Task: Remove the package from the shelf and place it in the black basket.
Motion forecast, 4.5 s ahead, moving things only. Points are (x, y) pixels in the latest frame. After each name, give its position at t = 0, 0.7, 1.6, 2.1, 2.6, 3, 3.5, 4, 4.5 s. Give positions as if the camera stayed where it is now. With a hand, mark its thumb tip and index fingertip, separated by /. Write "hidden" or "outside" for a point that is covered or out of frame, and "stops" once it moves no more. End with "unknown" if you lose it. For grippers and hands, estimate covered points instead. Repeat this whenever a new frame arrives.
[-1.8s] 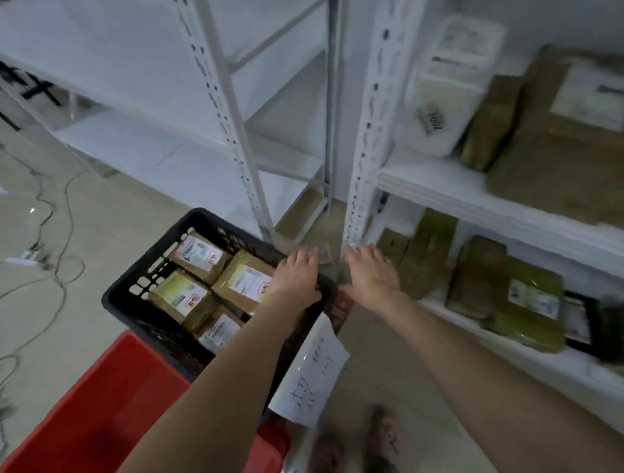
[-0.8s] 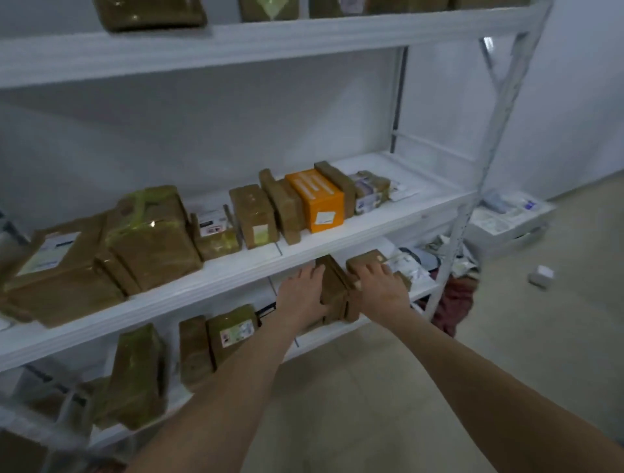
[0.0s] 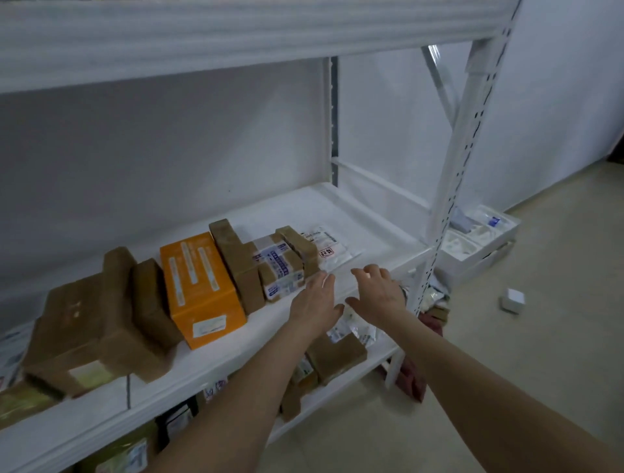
white plastic mailer bag: (328, 248) (328, 248) (353, 240) (365, 245) (352, 258) (307, 335) outside outside hidden
left hand: (343, 299)/(331, 267) (350, 256)/(342, 234) (355, 252)/(346, 247) (355, 249)/(335, 245) (332, 263)/(322, 265) (275, 351)/(267, 356) outside outside unknown
right hand: (345, 295)/(353, 266) (351, 252)/(350, 230) (368, 249)/(366, 239) (373, 250)/(378, 231) (359, 260)/(367, 248) (314, 330)/(308, 321) outside outside outside

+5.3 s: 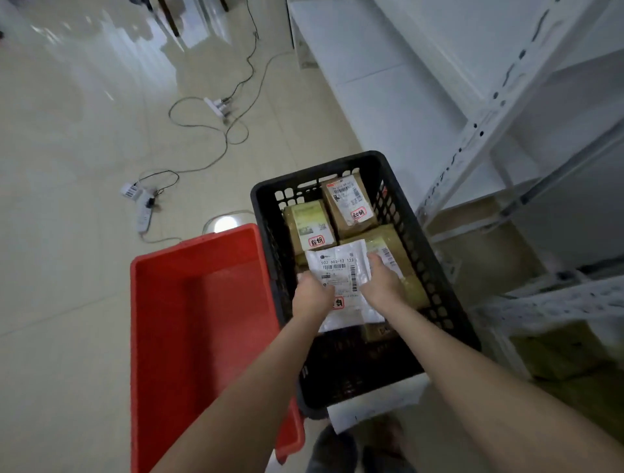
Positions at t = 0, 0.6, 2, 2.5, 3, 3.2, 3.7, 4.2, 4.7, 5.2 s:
white plastic mailer bag: (342, 284) (322, 290) (350, 390) hidden hidden hidden hidden hidden hidden hidden
left hand: (326, 285)/(314, 279) (314, 293)/(305, 287) outside unknown
right hand: (365, 282)/(366, 256) (340, 297)/(332, 281) outside unknown

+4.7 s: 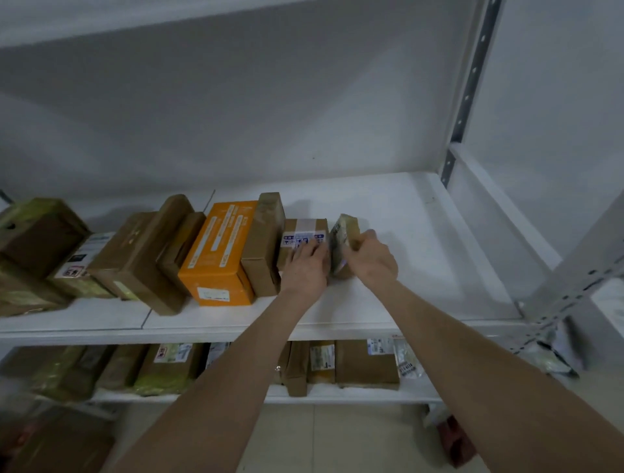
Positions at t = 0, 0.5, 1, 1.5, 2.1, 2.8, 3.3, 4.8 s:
small slim brown box: (344, 245) (380, 221) (390, 239) (399, 249) (386, 256) (338, 273) (190, 338) outside
left hand: (323, 259)/(324, 238) (358, 220)/(347, 217) (366, 229)/(363, 231) (378, 263)/(377, 251) (371, 283)/(367, 246) (333, 305)/(315, 269) (166, 375)/(155, 348) outside
right hand: (347, 247)/(362, 244) (403, 253)/(399, 232) (421, 236)/(452, 230) (415, 275)/(419, 248) (409, 284)/(408, 253) (360, 292)/(357, 268) (197, 356)/(198, 337) outside

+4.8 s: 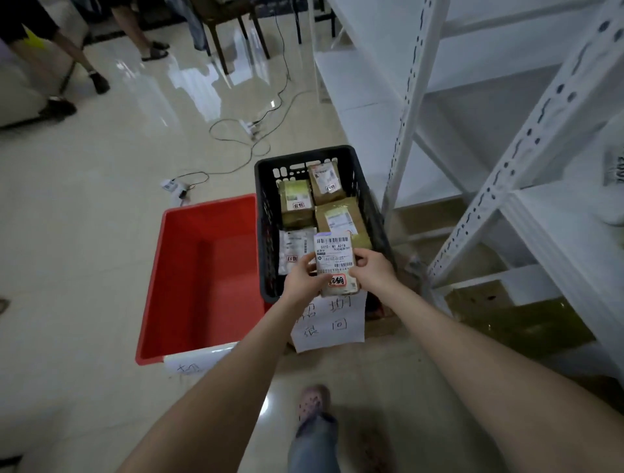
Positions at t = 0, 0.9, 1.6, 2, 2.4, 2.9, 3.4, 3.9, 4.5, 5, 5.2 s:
small slim brown box: (335, 261) (305, 242) stops
left hand: (331, 276)/(316, 253) (298, 221)/(296, 230) (380, 236)/(390, 211) (512, 412)/(554, 370) unknown
right hand: (352, 269)/(348, 248) (303, 237)/(307, 229) (392, 236)/(409, 223) (537, 429)/(591, 423) unknown

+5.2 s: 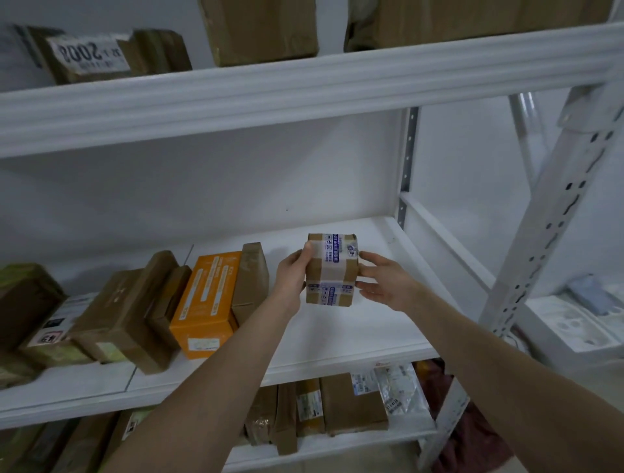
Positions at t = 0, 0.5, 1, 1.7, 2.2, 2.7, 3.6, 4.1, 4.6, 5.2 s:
small box with blue-printed tape: (331, 268) (342, 265) (337, 269) (329, 275) (295, 279) (134, 337) outside outside outside outside
left hand: (312, 243)/(317, 251) (323, 266)/(323, 265) (324, 279)/(319, 260) (317, 293)/(309, 263) (283, 297)/(274, 272) (105, 362)/(95, 347) outside outside outside outside
right hand: (357, 270)/(356, 256) (358, 272)/(363, 270) (355, 285)/(358, 260) (349, 295)/(346, 263) (317, 290)/(314, 264) (157, 338)/(162, 305) outside outside outside outside

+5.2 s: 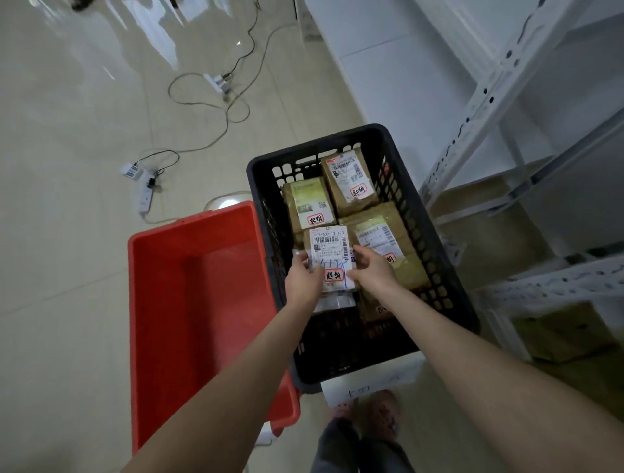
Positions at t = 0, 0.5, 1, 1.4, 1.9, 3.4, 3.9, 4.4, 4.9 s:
small box with blue-printed tape: (331, 258) (328, 253) (327, 238) (308, 192) (310, 194) hidden hidden hidden hidden
left hand: (317, 264)/(305, 252) (321, 263)/(312, 246) (318, 249)/(302, 234) (299, 194)/(291, 189) (319, 225)/(302, 194) unknown
right hand: (347, 274)/(353, 246) (342, 268)/(340, 238) (348, 250)/(345, 231) (322, 201)/(326, 178) (350, 225)/(358, 192) unknown

